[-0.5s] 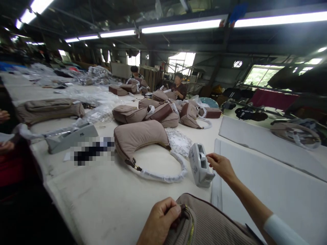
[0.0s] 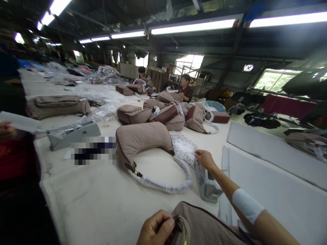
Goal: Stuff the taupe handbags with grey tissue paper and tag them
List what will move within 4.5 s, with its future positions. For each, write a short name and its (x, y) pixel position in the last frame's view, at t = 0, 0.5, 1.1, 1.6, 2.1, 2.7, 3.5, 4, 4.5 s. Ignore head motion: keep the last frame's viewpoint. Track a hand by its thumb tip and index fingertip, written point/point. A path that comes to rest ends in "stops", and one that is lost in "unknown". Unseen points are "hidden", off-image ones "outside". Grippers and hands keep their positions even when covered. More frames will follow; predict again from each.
taupe corduroy handbag: (206, 239) (195, 220) outside outside outside outside outside outside outside
small white tissue piece: hidden (191, 148) (165, 231) outside (169, 238) (179, 225) (176, 217) (179, 221) (177, 229)
right hand: (194, 154)/(195, 156) (195, 148)/(194, 147) (174, 226)/(169, 220) (180, 232)/(179, 237) (182, 233)/(181, 238) (185, 211)/(178, 203) (187, 219)/(184, 223) (196, 230)/(195, 243) (194, 239)/(190, 244)

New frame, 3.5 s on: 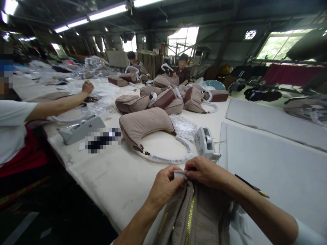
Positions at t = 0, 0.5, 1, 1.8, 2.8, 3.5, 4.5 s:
taupe corduroy handbag: (197, 212) (197, 215) (198, 216) (208, 196) (213, 194) (220, 225) (219, 227)
small white tissue piece: (180, 174) (183, 176) (181, 181) (186, 177) (187, 178) (203, 193) hidden
left hand: (184, 175)/(184, 176) (186, 179)/(187, 177) (185, 174)/(183, 179) (187, 175)/(182, 184) (187, 176)/(181, 188) (208, 192)/(209, 198) (204, 197)/(212, 195)
right hand: (188, 174)/(186, 177) (196, 179)/(196, 187) (195, 186)/(192, 190) (227, 142)/(227, 145) (216, 165)/(223, 170) (203, 187)/(216, 193) unknown

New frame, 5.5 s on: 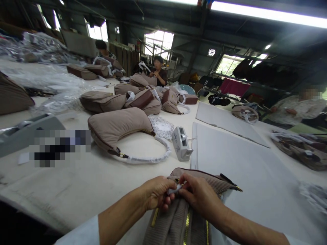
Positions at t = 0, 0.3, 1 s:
taupe corduroy handbag: (186, 214) (187, 215) (191, 207)

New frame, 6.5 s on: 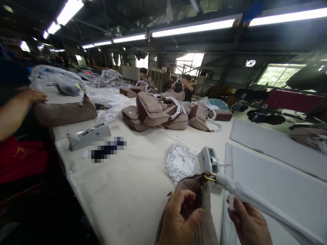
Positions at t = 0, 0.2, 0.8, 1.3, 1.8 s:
taupe corduroy handbag: (193, 211) (194, 216) (191, 225) (193, 230) (194, 229)
small white tissue piece: (231, 202) (204, 212) (180, 211) (182, 210) (187, 195)
left hand: (200, 211)/(196, 199) (201, 213)/(201, 212) (182, 210)/(180, 214) (182, 210)/(181, 213) (188, 188)/(186, 192)
right hand: (228, 194)/(227, 196) (208, 223)/(201, 216) (199, 192)/(196, 197) (193, 188)/(203, 199) (198, 193)/(189, 184)

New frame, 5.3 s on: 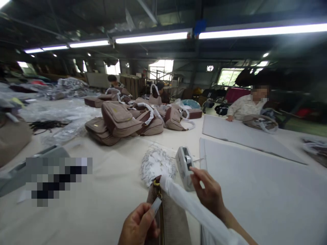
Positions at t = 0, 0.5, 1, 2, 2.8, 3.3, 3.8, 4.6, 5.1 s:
taupe corduroy handbag: (170, 221) (171, 224) (172, 226) (154, 236) (156, 244) outside outside outside outside
small white tissue piece: (156, 206) (157, 206) (158, 206) (157, 224) (160, 226) (157, 229) (159, 243) outside (175, 234)
right hand: (198, 170)/(194, 165) (195, 168)/(198, 172) (198, 185)/(205, 191) (155, 206)/(172, 208) (163, 207)/(175, 223) (164, 228)/(170, 221) unknown

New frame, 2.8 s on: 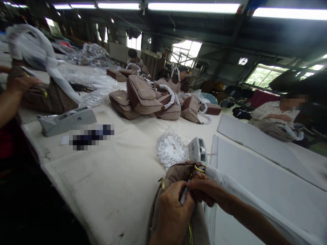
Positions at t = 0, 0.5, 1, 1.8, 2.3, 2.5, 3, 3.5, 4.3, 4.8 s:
taupe corduroy handbag: (180, 208) (187, 219) (181, 214) (179, 215) (178, 219) (182, 218) (193, 224) (212, 217) (194, 206) (193, 206)
small white tissue piece: (183, 195) (183, 197) (185, 207) (185, 209) (193, 206) (190, 197) hidden hidden hidden hidden
left hand: (188, 191)/(192, 190) (188, 194)/(183, 199) (188, 204)/(191, 213) (188, 205)/(192, 215) (191, 196)/(193, 205) (188, 197)/(187, 190) (185, 211)/(179, 185) (197, 193)/(198, 194) (183, 194)/(183, 192) (179, 194)/(182, 191)
right hand: (187, 182)/(198, 197) (188, 198)/(190, 194) unknown

